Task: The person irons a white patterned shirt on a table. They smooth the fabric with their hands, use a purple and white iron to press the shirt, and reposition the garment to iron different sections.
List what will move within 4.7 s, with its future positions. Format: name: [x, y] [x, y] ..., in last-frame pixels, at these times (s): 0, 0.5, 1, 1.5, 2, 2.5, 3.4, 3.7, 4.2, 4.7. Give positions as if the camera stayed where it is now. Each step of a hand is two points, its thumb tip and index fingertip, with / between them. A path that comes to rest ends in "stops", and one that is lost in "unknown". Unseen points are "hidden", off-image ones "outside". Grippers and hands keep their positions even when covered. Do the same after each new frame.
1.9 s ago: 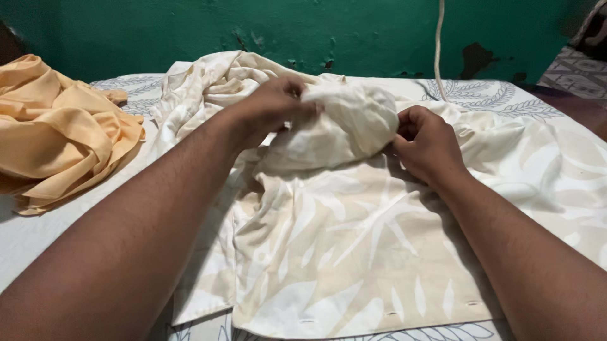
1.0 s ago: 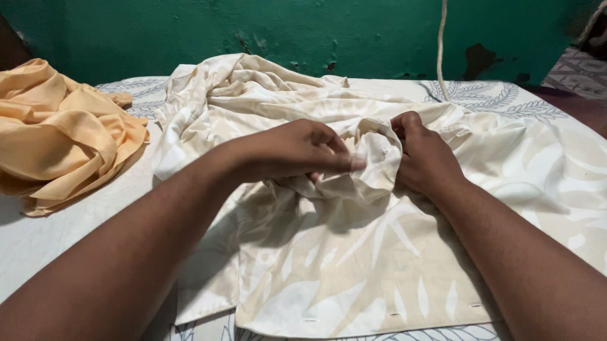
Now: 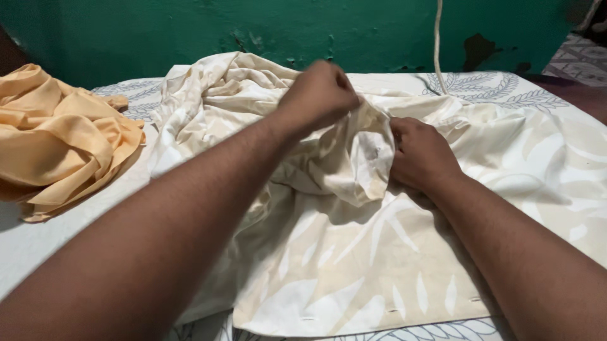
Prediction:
left hand: [357, 101]/[348, 101] [336, 135]/[318, 137] [328, 121]/[319, 124] [327, 74]/[324, 85] [319, 104]/[318, 95] [281, 132]/[279, 140] [281, 138]/[264, 112] [275, 93]/[279, 103] [277, 103]/[268, 101] [289, 126]/[292, 110]
right hand: [375, 154]/[382, 131] [364, 140]/[367, 135] [358, 152]/[344, 143] [324, 182]/[350, 132] [327, 170]/[330, 140] [333, 159]/[332, 140] [326, 179]/[330, 165] [329, 180]/[340, 168] [333, 178]/[331, 158] [332, 178]/[335, 162]

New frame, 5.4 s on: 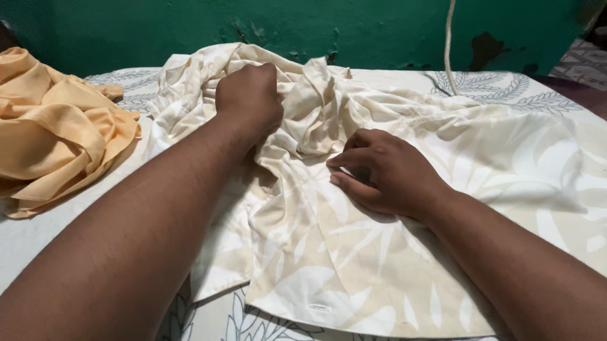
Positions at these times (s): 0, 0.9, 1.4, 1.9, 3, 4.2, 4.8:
left hand: [278, 101]/[269, 90] [252, 167]/[249, 134] [257, 161]/[238, 159] [259, 164]/[254, 161] [245, 279]/[251, 220] [317, 241]/[272, 165] [258, 303]/[261, 287]
right hand: [337, 178]/[333, 168] [384, 134]/[380, 132] [378, 144]/[374, 134] [360, 167]/[369, 137] [350, 183]/[366, 132] [351, 172]/[372, 127] [341, 249]/[355, 228]

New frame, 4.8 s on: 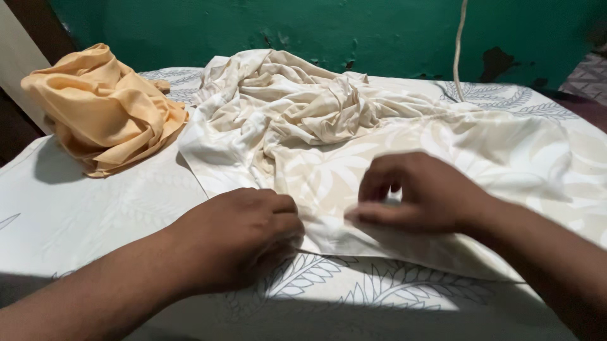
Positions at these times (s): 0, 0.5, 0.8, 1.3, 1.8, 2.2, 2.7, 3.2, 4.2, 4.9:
left hand: [285, 254]/[288, 242] [264, 240]/[270, 234] [262, 239]/[277, 231] [261, 273]/[265, 253] [270, 168]/[252, 168] [269, 165]/[252, 155] [256, 159]/[259, 160] [276, 130]/[265, 115] [273, 138]/[281, 136] [274, 143]/[262, 139]
right hand: [356, 221]/[368, 207] [378, 279]/[365, 257] [370, 277]/[362, 260] [370, 293]/[357, 276] [307, 251]/[298, 204] [302, 260]/[290, 191] [284, 195]/[275, 165] [283, 201]/[278, 158] [280, 206]/[279, 152] [279, 207]/[282, 151]

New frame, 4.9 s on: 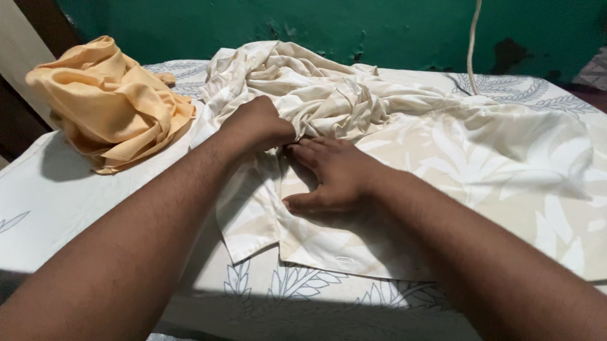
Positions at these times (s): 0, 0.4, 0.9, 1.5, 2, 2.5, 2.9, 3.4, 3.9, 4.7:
left hand: [287, 136]/[274, 131] [268, 146]/[265, 149] [260, 180]/[271, 171] [272, 209]/[274, 193] [277, 237]/[287, 216] [337, 302]/[356, 220] [371, 266]/[358, 201] [370, 306]/[349, 204] [387, 259]/[359, 188] [402, 178]/[365, 140]
right hand: [293, 203]/[294, 144] [286, 201]/[291, 142] [284, 210]/[283, 142] [290, 284]/[314, 274] [287, 294]/[307, 283] [355, 329]/[361, 251] [475, 303]/[456, 272] [530, 293]/[517, 266] [505, 270]/[487, 248] [438, 268]/[456, 189]

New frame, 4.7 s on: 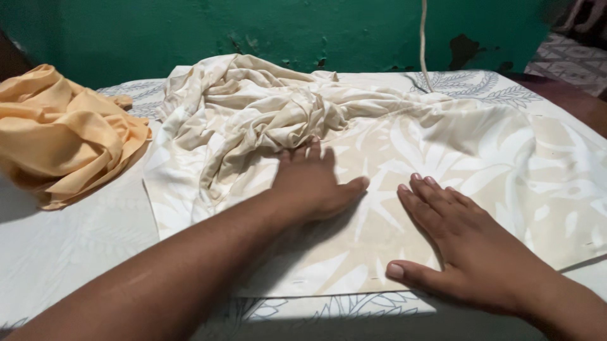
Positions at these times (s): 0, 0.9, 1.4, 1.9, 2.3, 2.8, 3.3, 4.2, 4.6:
purple and white iron: hidden hidden hidden outside outside outside outside [483, 198] [451, 204]
left hand: [360, 184]/[324, 150] [397, 186]/[390, 153] [433, 237]/[434, 187] [604, 307]/[571, 216] outside outside outside/[597, 173] [369, 260]/[323, 204] [355, 277]/[303, 209]
right hand: [397, 270]/[408, 190] [397, 267]/[411, 194] [591, 197]/[604, 167] outside outside outside outside [468, 197]/[493, 176] [405, 205]/[450, 177]

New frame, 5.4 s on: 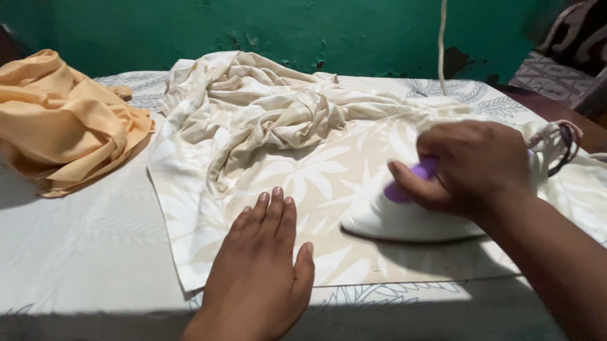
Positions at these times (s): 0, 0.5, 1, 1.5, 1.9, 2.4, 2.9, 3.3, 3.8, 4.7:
purple and white iron: [436, 197] [444, 207] [426, 155] [426, 163] [422, 159] [426, 150] [431, 185] [424, 144] [432, 173] [415, 174]
left hand: [305, 249]/[284, 204] [310, 255]/[284, 201] [310, 254]/[284, 202] [311, 253]/[284, 200] [312, 257]/[283, 204] [312, 255]/[283, 202] [313, 254]/[279, 190] [314, 257]/[279, 190] [314, 260]/[276, 196] [315, 259]/[274, 196]
right hand: [396, 169]/[437, 171] [404, 178]/[444, 178] [376, 124]/[415, 125] [379, 129]/[423, 138] [368, 126]/[415, 137] [374, 104]/[418, 112] [379, 145]/[420, 161] [376, 94]/[413, 115] [379, 151]/[431, 143] [358, 172]/[401, 149]

